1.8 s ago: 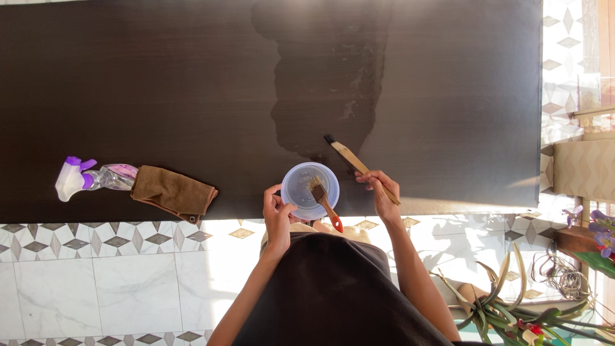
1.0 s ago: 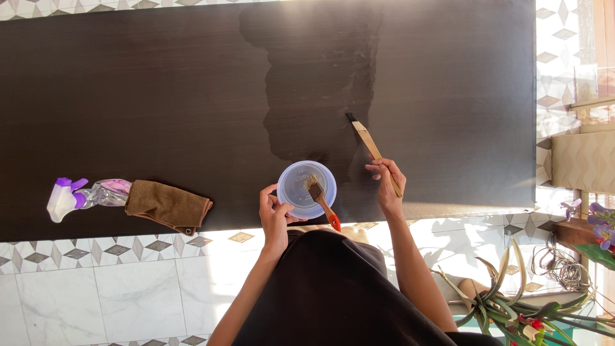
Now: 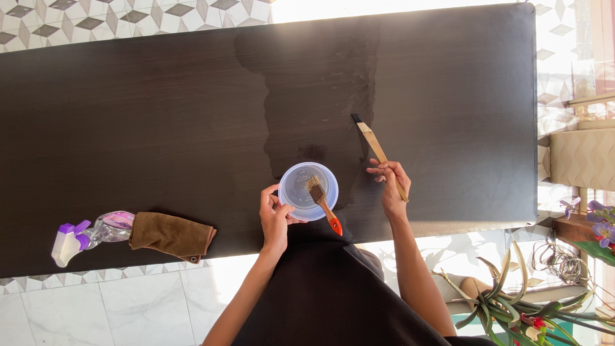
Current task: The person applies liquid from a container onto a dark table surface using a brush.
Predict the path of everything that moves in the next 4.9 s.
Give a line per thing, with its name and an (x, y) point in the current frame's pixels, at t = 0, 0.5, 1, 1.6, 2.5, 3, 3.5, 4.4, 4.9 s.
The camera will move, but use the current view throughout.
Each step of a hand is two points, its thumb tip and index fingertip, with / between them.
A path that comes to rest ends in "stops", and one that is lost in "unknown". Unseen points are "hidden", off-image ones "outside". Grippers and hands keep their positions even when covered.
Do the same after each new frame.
clear round plastic container: (308, 190) (310, 187) (308, 184) (307, 178) (308, 174) (306, 173) (305, 173) (306, 176) (309, 185)
long wooden brush with black bristles: (378, 152) (380, 148) (384, 141) (376, 132) (374, 123) (379, 138) (371, 136) (373, 145) (383, 160)
small paintbrush with red-tipped handle: (325, 207) (327, 204) (325, 199) (326, 194) (326, 191) (324, 190) (324, 189) (325, 191) (327, 200)
left hand: (291, 206)/(283, 186) (292, 202)/(284, 181) (291, 199)/(282, 178) (291, 196)/(281, 174) (291, 192)/(281, 172) (289, 191)/(279, 171) (288, 192)/(279, 170) (289, 195)/(279, 175) (292, 203)/(282, 182)
right hand: (389, 165)/(379, 167) (391, 165)/(380, 164) (396, 158)/(386, 156) (392, 150)/(380, 148) (389, 138)/(377, 136) (399, 145)/(385, 147) (391, 143)/(375, 143) (396, 148)/(380, 152) (404, 168)/(388, 170)

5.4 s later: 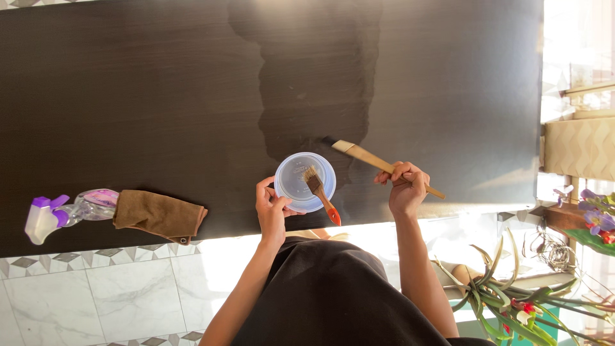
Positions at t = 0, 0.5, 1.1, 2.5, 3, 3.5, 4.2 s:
clear round plastic container: (305, 182) (308, 186) (290, 198) (259, 216) (264, 214) (275, 212) (279, 211)
long wooden brush with black bristles: (382, 165) (336, 197) (316, 207) (329, 176) (326, 175) (335, 190) (359, 186)
small paintbrush with red-tipped handle: (323, 197) (326, 205) (308, 213) (274, 234) (279, 229) (290, 227) (294, 227)
left hand: (289, 198)/(280, 179) (291, 204)/(280, 182) (275, 215)/(265, 195) (242, 235)/(233, 212) (248, 233)/(238, 212) (258, 229)/(249, 207) (263, 227)/(254, 205)
right hand: (407, 176)/(393, 180) (351, 197)/(339, 208) (330, 212)/(320, 219) (346, 190)/(334, 194) (341, 189)/(331, 191) (353, 201)/(342, 204) (369, 201)/(356, 203)

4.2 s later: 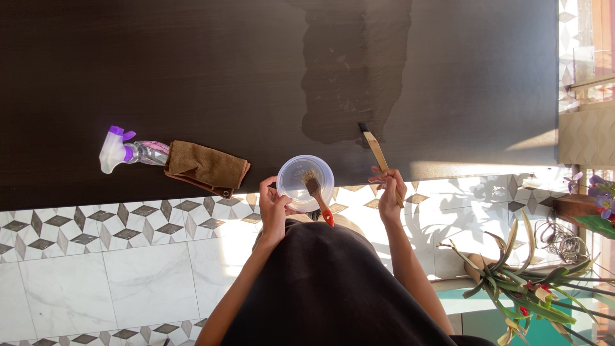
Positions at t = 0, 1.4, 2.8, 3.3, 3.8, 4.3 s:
long wooden brush with black bristles: (381, 161) (377, 163) (382, 189) (391, 189) (386, 185) (368, 179)
right hand: (391, 174)/(378, 177) (393, 174)/(379, 179) (395, 197)/(381, 201) (397, 199)/(386, 203) (395, 197)/(383, 200) (384, 189)/(372, 196)

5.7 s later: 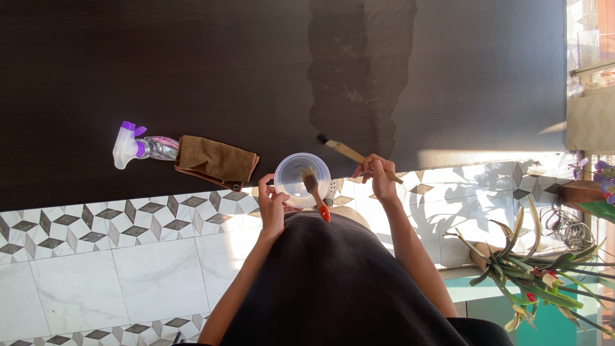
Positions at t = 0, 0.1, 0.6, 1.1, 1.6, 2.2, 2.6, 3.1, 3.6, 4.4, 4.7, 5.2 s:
clear round plastic container: (302, 180) (300, 179) (296, 177) (296, 177) (296, 182) (294, 182) (296, 182) (306, 181) (308, 186) (308, 191) (310, 193) (313, 194)
long wooden brush with black bristles: (359, 159) (366, 162) (376, 153) (365, 140) (355, 165) (376, 163) (377, 160) (369, 171) (377, 168) (377, 167) (384, 176) (378, 179)
small paintbrush with red-tipped handle: (316, 196) (314, 195) (310, 193) (309, 193) (310, 197) (308, 197) (311, 197) (321, 197) (324, 201) (324, 205) (327, 207) (328, 209)
left hand: (286, 196)/(276, 175) (285, 195)/(275, 174) (281, 194)/(271, 172) (280, 195)/(269, 176) (282, 198)/(270, 176) (280, 200)/(269, 180) (282, 200)/(271, 178) (293, 200)/(281, 178) (296, 205)/(283, 185) (296, 210)/(283, 188) stops
right hand: (377, 160)/(366, 169) (383, 162)/(371, 173) (388, 157)/(374, 166) (380, 148)/(366, 154) (376, 166)/(361, 168) (391, 170)/(377, 173) (393, 169)/(378, 174) (388, 171)/(374, 179) (391, 171)/(378, 177) (393, 175)/(379, 179) (396, 181)/(382, 184) (395, 182)/(381, 187)

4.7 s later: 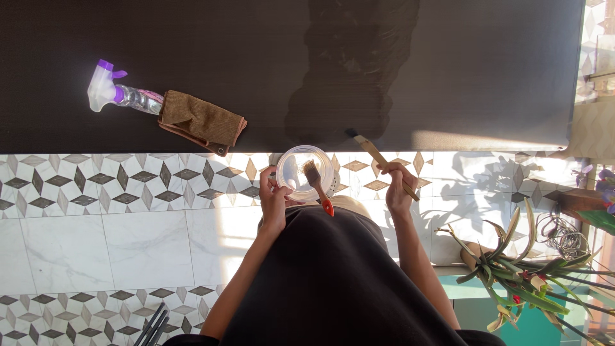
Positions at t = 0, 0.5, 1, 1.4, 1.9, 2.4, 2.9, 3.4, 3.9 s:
clear round plastic container: (304, 173) (306, 174) (308, 178) (309, 178) (302, 181) (270, 178) (247, 169) (245, 164) (242, 164)
long wooden brush with black bristles: (381, 162) (375, 165) (385, 165) (390, 165) (386, 175) (329, 180) (309, 171) (302, 172) (308, 166)
small paintbrush with red-tipped handle: (319, 189) (320, 191) (323, 194) (323, 194) (315, 198) (284, 194) (259, 187) (258, 182) (257, 179)
left hand: (289, 190)/(278, 167) (291, 191)/(281, 168) (293, 194)/(282, 172) (293, 194)/(283, 172) (286, 198)/(276, 175) (254, 195)/(245, 173) (228, 184)/(222, 160) (226, 180)/(220, 155) (224, 180)/(217, 159)
right hand: (393, 169)/(378, 171) (391, 169)/(377, 174) (397, 171)/(381, 174) (403, 173)/(388, 176) (401, 182)/(385, 185) (341, 186)/(328, 189) (320, 178)/(310, 182) (315, 177)/(303, 181) (319, 179)/(308, 182)

